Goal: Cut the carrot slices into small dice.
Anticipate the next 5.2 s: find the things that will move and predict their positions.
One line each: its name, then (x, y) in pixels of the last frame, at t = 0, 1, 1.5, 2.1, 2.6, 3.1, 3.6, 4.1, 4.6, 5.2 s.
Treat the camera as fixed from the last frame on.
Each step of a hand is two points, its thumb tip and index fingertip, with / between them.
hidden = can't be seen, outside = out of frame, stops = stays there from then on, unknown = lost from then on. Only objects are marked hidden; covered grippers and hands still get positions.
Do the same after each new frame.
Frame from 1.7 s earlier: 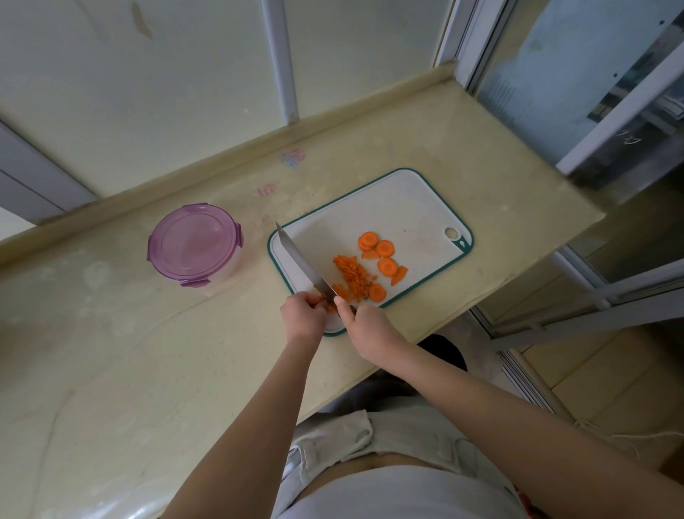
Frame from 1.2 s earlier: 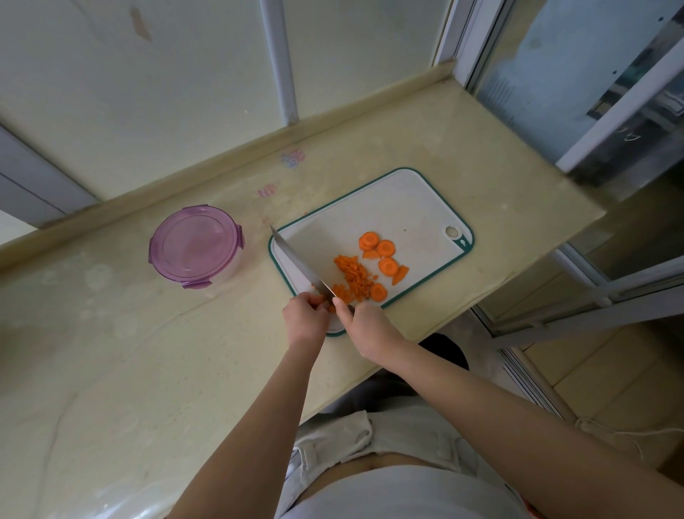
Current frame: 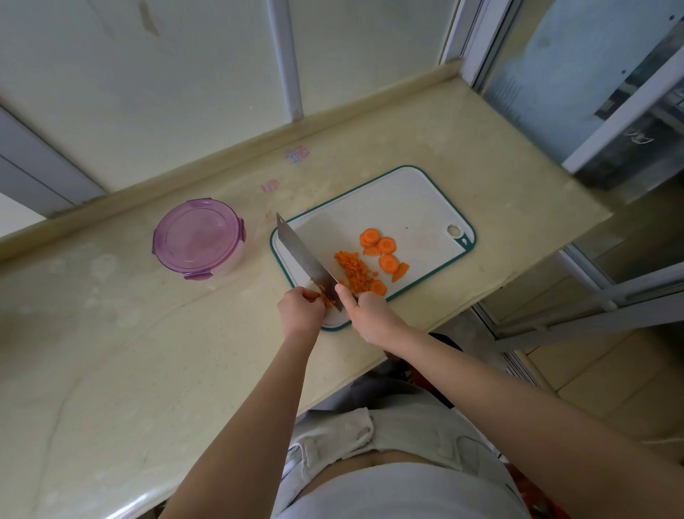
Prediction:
steel cleaver with brown handle: (309, 263) (309, 258) (311, 264) (306, 266) (317, 254) (318, 287) (310, 323) (315, 320) (333, 247) (339, 242)
bunch of carrot strips and bits: (323, 300) (320, 298) (320, 298) (321, 298) (324, 298) (336, 294) (334, 290) (340, 284) (337, 291) (343, 290)
left hand: (315, 299)/(317, 298) (315, 301)/(316, 299) (316, 300)/(318, 299) (314, 302)/(318, 300) (316, 300)/(318, 300) (284, 257)/(291, 250) (344, 301)/(345, 283) (333, 276)/(338, 275) (321, 245)/(327, 236) (330, 279)/(331, 273)
right hand: (337, 285)/(357, 322) (337, 284)/(357, 319) (340, 292)/(356, 326) (332, 297)/(345, 321) (346, 282)/(360, 317) (350, 316)/(375, 322) (347, 336)/(378, 330) (353, 333)/(384, 330) (362, 280)/(370, 312) (363, 277)/(369, 311)

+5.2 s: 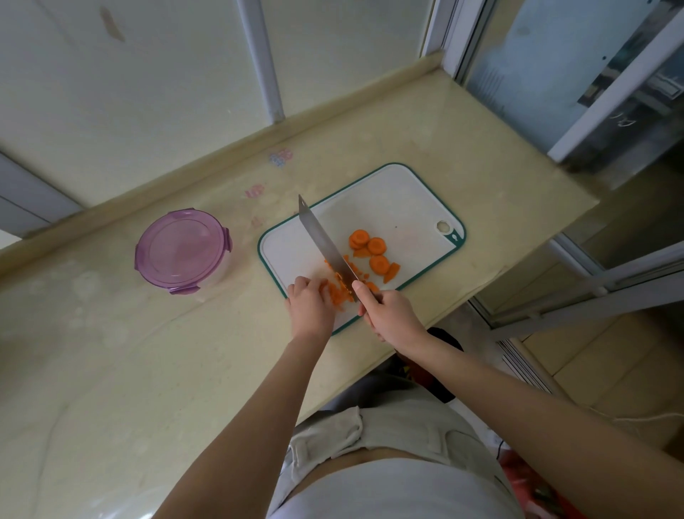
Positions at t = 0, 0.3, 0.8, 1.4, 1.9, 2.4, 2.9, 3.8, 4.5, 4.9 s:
steel cleaver with brown handle: (327, 247) (332, 245) (333, 251) (328, 249) (318, 255) (311, 258) (316, 252) (315, 260) stops
bunch of carrot strips and bits: (335, 294) (335, 294) (332, 291) (327, 292) (325, 292) (326, 293) (326, 292) (325, 295) stops
left hand: (321, 284)/(322, 277) (338, 292)/(326, 280) (327, 293)/(330, 283) (328, 291)/(319, 275) (324, 293)/(323, 287) (323, 293)/(326, 287) (323, 293)/(324, 287) (317, 290)/(321, 291) (318, 287)/(319, 290) (317, 295)/(318, 288)
right hand: (354, 282)/(362, 316) (358, 280)/(365, 315) (358, 287)/(366, 320) (354, 285)/(359, 319) (346, 285)/(355, 321) (337, 292)/(352, 326) (345, 281)/(360, 315) stops

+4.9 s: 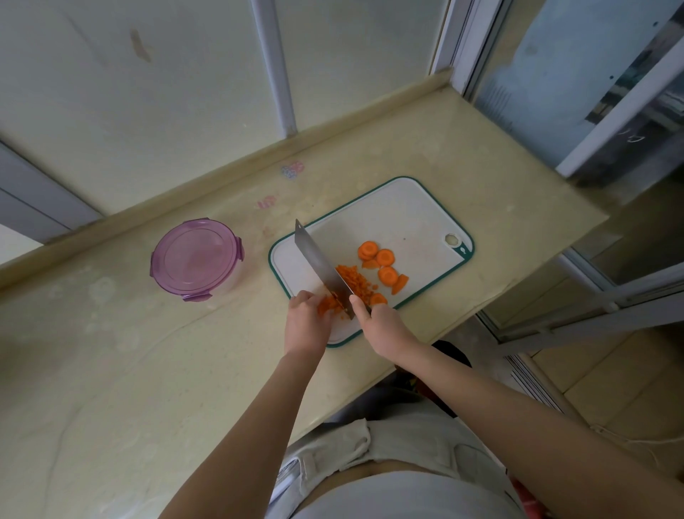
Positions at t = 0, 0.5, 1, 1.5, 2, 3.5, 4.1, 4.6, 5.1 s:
right hand: (350, 295)/(369, 330) (350, 297)/(368, 334) (345, 303)/(364, 335) (348, 298)/(370, 332) (347, 298)/(370, 333) (352, 294)/(372, 327) (352, 301)/(371, 336) (346, 310)/(367, 343) (348, 308)/(368, 341)

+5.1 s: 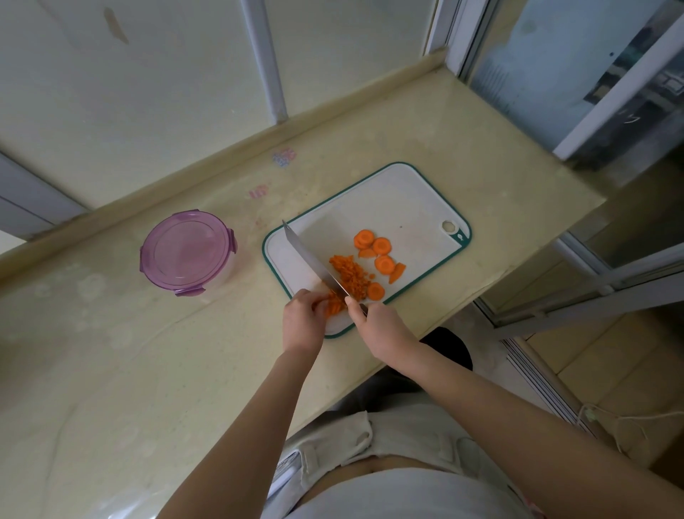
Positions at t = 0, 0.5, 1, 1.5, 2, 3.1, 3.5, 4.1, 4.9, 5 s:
steel cleaver with brown handle: (316, 265) (320, 263) (316, 268) (311, 269) (315, 264) (312, 272) (311, 273) (320, 262) (329, 255) (334, 253)
left hand: (321, 299)/(329, 293) (326, 307)/(322, 297) (320, 305)/(322, 295) (324, 306)/(326, 302) (323, 306)/(324, 299) (320, 307)/(320, 304) (320, 308)/(321, 306) (321, 303)/(325, 301) (333, 282)/(331, 293) (332, 285)/(330, 293)
right hand: (345, 299)/(366, 331) (347, 293)/(369, 326) (345, 297)/(366, 332) (341, 301)/(362, 332) (345, 294)/(366, 326) (342, 298)/(364, 332) (342, 303)/(363, 336) (350, 288)/(367, 324) (359, 288)/(371, 324) (361, 287)/(371, 324)

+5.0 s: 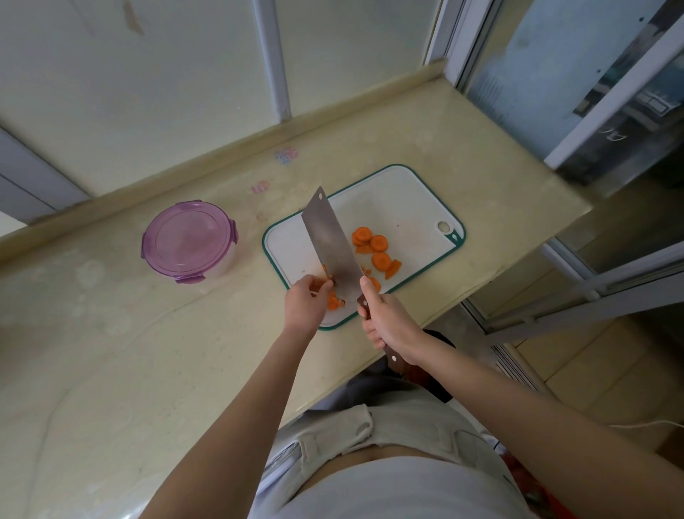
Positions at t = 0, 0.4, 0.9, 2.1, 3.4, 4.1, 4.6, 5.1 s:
steel cleaver with brown handle: (333, 244) (339, 241) (325, 253) (315, 258) (308, 261) (307, 261) (306, 268) (306, 259)
bunch of carrot strips and bits: (333, 302) (328, 296) (325, 297) (322, 298) stops
left hand: (330, 277)/(327, 286) (332, 295)/(323, 284) (326, 297)/(316, 289) (320, 301)/(314, 299) stops
right hand: (358, 277)/(368, 313) (364, 272)/(375, 307) (351, 283)/(369, 319) (343, 286)/(361, 321) (335, 294)/(351, 329) (338, 294)/(362, 327) (334, 299)/(353, 330) (336, 285)/(358, 319)

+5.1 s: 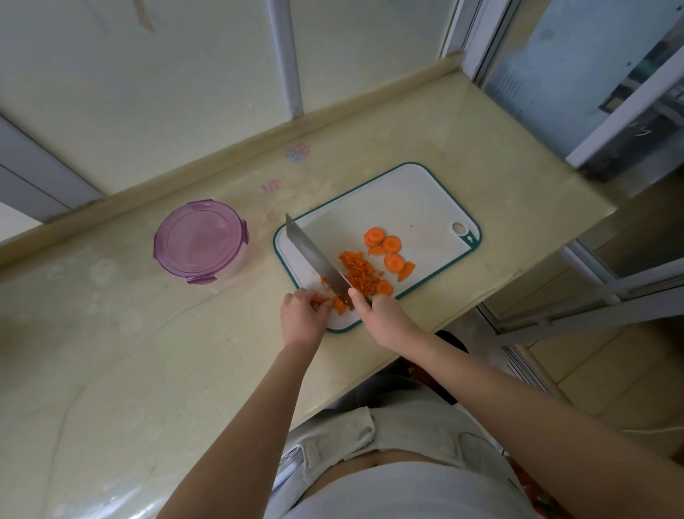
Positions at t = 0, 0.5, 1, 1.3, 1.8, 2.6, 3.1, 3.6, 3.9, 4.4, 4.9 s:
steel cleaver with brown handle: (317, 261) (315, 264) (315, 269) (318, 265) (322, 261) (315, 265) (326, 254) (321, 266) (317, 266) (325, 254) (395, 206)
bunch of carrot strips and bits: (330, 304) (329, 304) (330, 305) (327, 304) (328, 304) (327, 303) (329, 303) (331, 306) (332, 306) (333, 306) (368, 269)
left hand: (327, 301)/(327, 304) (326, 305)/(328, 305) (323, 305)/(327, 304) (324, 306)/(327, 305) (326, 303)/(327, 304) (326, 305)/(329, 304) (326, 300)/(332, 299) (329, 304)/(329, 305) (326, 305)/(328, 306) (333, 309)/(331, 307) (365, 266)/(368, 255)
right hand: (348, 288)/(370, 323) (347, 294)/(372, 328) (344, 300)/(367, 331) (350, 296)/(371, 328) (353, 294)/(371, 331) (343, 300)/(362, 334) (353, 285)/(373, 319) (348, 296)/(370, 332) (345, 298)/(361, 332) (355, 286)/(372, 320) (416, 245)/(417, 285)

